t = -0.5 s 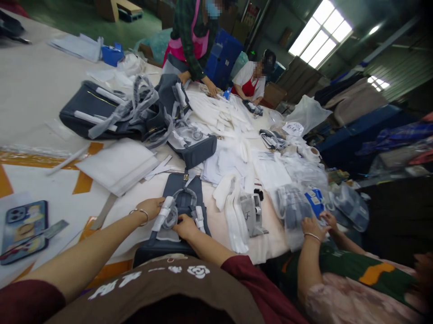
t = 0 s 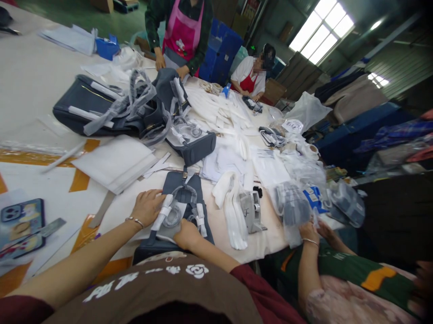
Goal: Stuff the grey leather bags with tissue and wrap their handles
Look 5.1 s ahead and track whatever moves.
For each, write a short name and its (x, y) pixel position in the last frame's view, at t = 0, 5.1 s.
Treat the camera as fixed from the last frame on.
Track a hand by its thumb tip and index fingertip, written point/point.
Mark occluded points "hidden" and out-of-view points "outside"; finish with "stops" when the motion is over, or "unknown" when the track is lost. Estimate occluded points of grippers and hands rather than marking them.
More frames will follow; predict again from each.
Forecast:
left hand: (161, 206)/(167, 197) (204, 237)/(198, 241)
right hand: (178, 235)/(177, 229) (281, 232)/(273, 232)

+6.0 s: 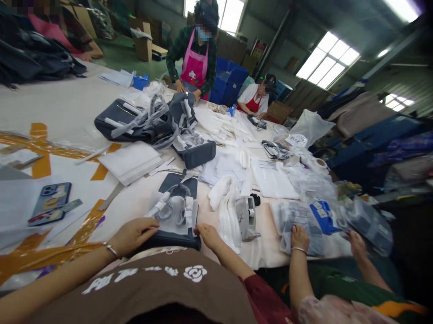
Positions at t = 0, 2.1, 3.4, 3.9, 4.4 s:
grey leather bag with wrapped handles: (174, 212) (157, 221) (160, 215) stops
left hand: (154, 227)/(158, 225) (129, 211)/(135, 213) (139, 224)/(138, 232) (138, 225)/(138, 229) (136, 226)/(136, 231)
right hand: (199, 221)/(195, 229) (188, 234)/(189, 232) (188, 222)/(189, 223) (186, 227)/(187, 227) (188, 226)/(189, 230)

